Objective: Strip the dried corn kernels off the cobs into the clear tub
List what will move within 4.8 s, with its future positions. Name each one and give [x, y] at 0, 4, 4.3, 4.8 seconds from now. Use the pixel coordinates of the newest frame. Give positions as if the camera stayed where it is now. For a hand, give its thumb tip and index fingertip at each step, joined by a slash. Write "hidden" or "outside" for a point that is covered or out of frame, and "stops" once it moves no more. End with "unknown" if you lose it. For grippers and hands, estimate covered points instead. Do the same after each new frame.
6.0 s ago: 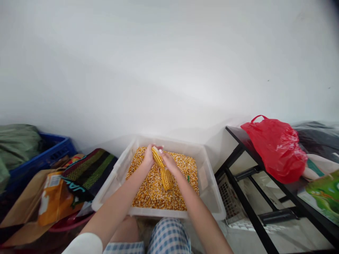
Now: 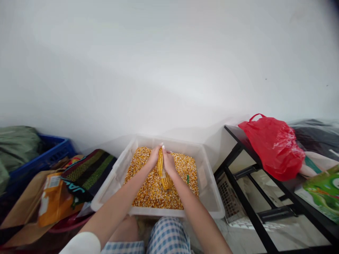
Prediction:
dried corn cob: [160, 162] [153, 156] stops
right hand: [165, 149]/[158, 156] [150, 167]/[150, 164] [153, 166]/[154, 159] [154, 166]/[156, 160]

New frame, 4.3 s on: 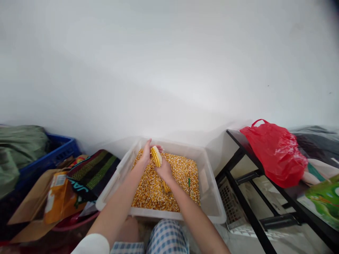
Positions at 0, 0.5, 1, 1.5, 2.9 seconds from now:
dried corn cob: [157, 158] [156, 159] [155, 160] [157, 158] [169, 164]
left hand: [151, 140]/[159, 147] [148, 142]/[157, 148] [145, 142]/[152, 148] [148, 141]/[155, 146] unknown
right hand: [156, 168]/[157, 161] [156, 168]/[158, 163] [153, 171]/[153, 166] [158, 169]/[158, 162] [173, 148]/[171, 151]

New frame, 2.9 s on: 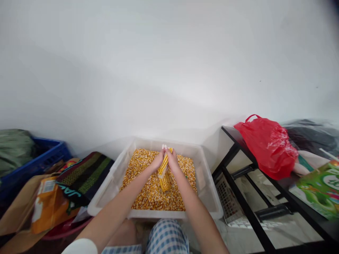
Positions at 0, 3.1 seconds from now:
dried corn cob: [165, 163] [154, 156]
right hand: [168, 147]/[167, 149] [157, 168]/[159, 160]

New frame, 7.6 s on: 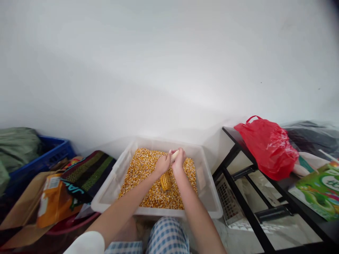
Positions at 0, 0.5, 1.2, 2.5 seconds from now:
dried corn cob: [173, 157] [164, 152] [159, 155] [171, 153]
left hand: [173, 155]/[173, 160] [163, 151]/[165, 155] [150, 145]/[155, 153] [159, 147]/[167, 152]
right hand: [180, 149]/[178, 151] [170, 144]/[168, 147] [168, 142]/[167, 146] [185, 149]/[181, 151]

